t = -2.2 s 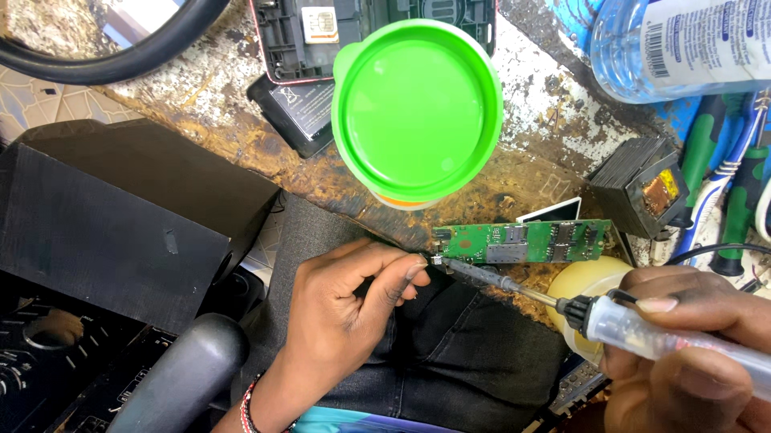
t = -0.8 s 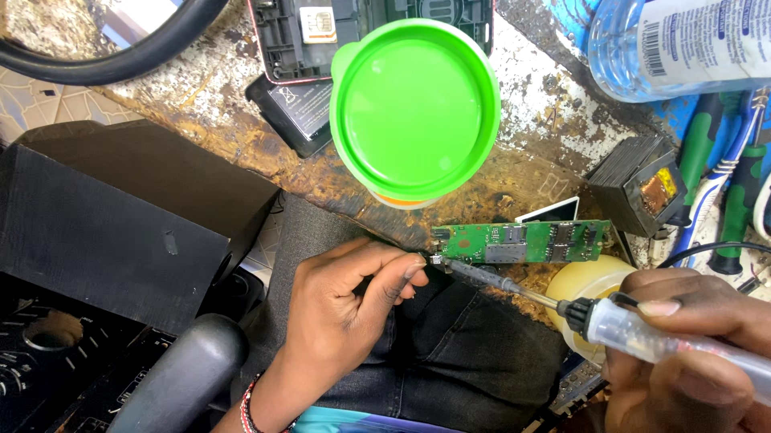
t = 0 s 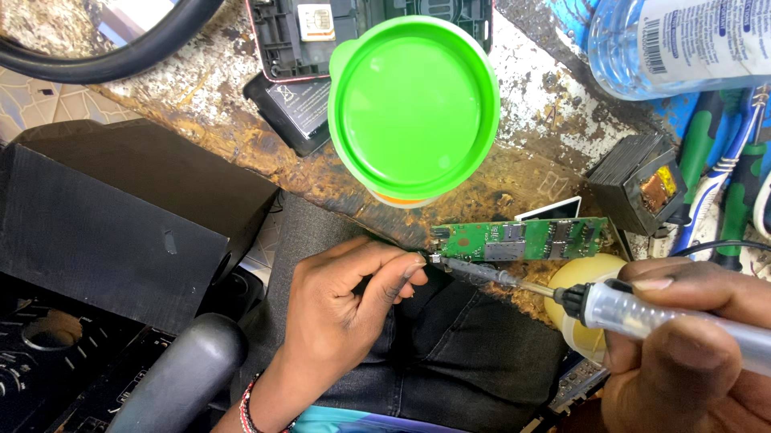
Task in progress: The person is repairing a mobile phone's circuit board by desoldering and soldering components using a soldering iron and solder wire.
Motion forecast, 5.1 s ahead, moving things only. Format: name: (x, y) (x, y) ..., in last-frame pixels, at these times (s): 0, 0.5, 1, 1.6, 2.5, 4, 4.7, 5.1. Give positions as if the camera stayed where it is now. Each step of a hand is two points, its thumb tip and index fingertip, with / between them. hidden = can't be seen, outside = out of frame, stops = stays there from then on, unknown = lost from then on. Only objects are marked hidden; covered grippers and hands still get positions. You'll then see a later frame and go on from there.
right hand: (708, 322)/(653, 295) (741, 352)/(662, 303) (725, 349)/(656, 298) (732, 355)/(660, 302) (726, 352)/(652, 299) (723, 354)/(657, 300) stops

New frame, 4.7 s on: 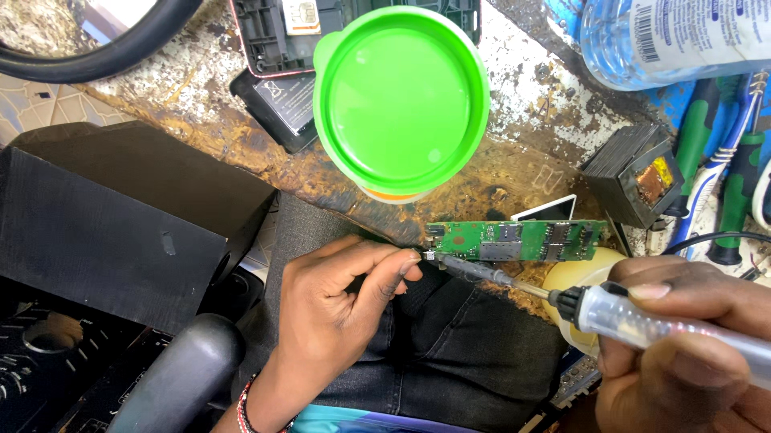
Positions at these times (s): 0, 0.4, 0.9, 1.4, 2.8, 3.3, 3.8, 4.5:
soldering iron with clear handle: (593, 309) (591, 309) (591, 309) (591, 310) (591, 310) (641, 344) (619, 342) (604, 324)
green phone circuit board with attached screen: (514, 241) (514, 240) (514, 241) (515, 240) (516, 240) (502, 207) (497, 212) (511, 229)
left hand: (410, 257)/(416, 272) (409, 258)/(415, 271) (409, 257)/(414, 273) (409, 257)/(414, 273) (412, 258)/(417, 273) (412, 263)/(423, 273) (443, 292)/(452, 292) (442, 288)/(447, 294)
right hand: (724, 350)/(657, 297) (721, 354)/(655, 294) (720, 351)/(655, 295) (719, 353)/(655, 297) (720, 356)/(658, 296) (721, 330)/(686, 326) (685, 348)/(664, 353) (725, 322)/(666, 314)

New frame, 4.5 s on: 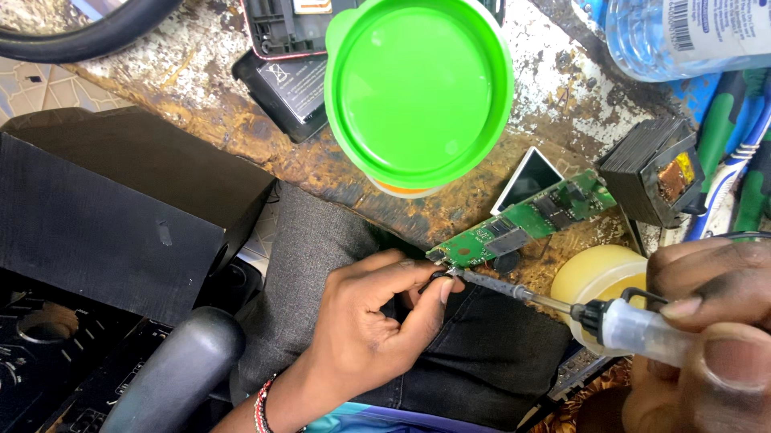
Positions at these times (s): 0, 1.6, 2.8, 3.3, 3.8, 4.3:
soldering iron with clear handle: (617, 324) (611, 330) (591, 320) stops
green phone circuit board with attached screen: (522, 224) (498, 213) stops
left hand: (449, 283)/(454, 290) (447, 283)/(423, 293) (453, 285)/(418, 286) stops
right hand: (749, 325)/(682, 314) (720, 338)/(655, 320) (704, 331)/(639, 317) (705, 324)/(643, 313) (698, 330)/(654, 314) (691, 336)/(662, 314)

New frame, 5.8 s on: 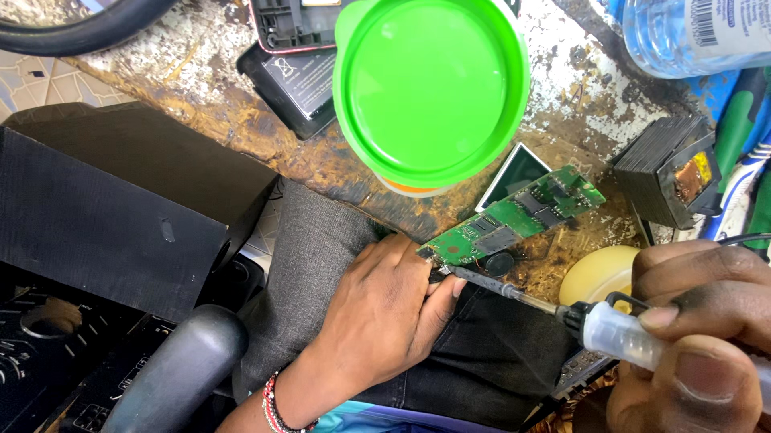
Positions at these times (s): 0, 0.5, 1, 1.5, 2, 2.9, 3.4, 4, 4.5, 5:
right hand: (720, 345)/(657, 325) (715, 355)/(661, 328) (729, 362)/(657, 326) (723, 352)/(656, 327) (707, 348)/(655, 322) (723, 374)/(662, 328) (727, 363)/(658, 324) (714, 357)/(654, 323) (697, 352)/(673, 357) (715, 365)/(654, 332)

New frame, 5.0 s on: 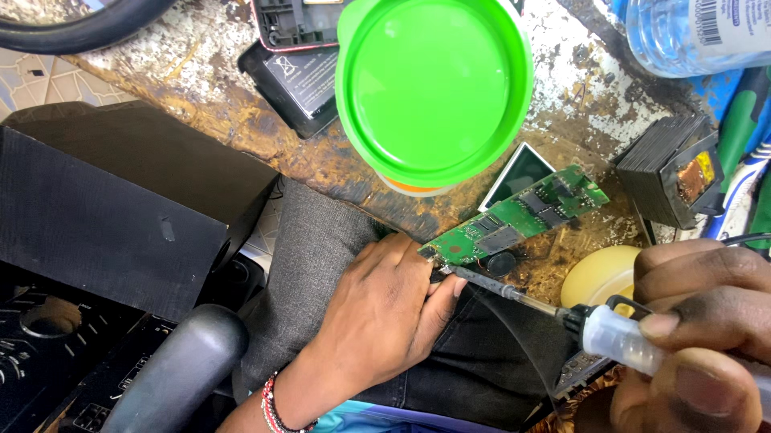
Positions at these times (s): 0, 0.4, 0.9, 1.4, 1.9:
right hand: (720, 366)/(657, 333) (703, 367)/(660, 332) (688, 358)/(664, 350) (728, 378)/(655, 332) (726, 403)/(676, 347)

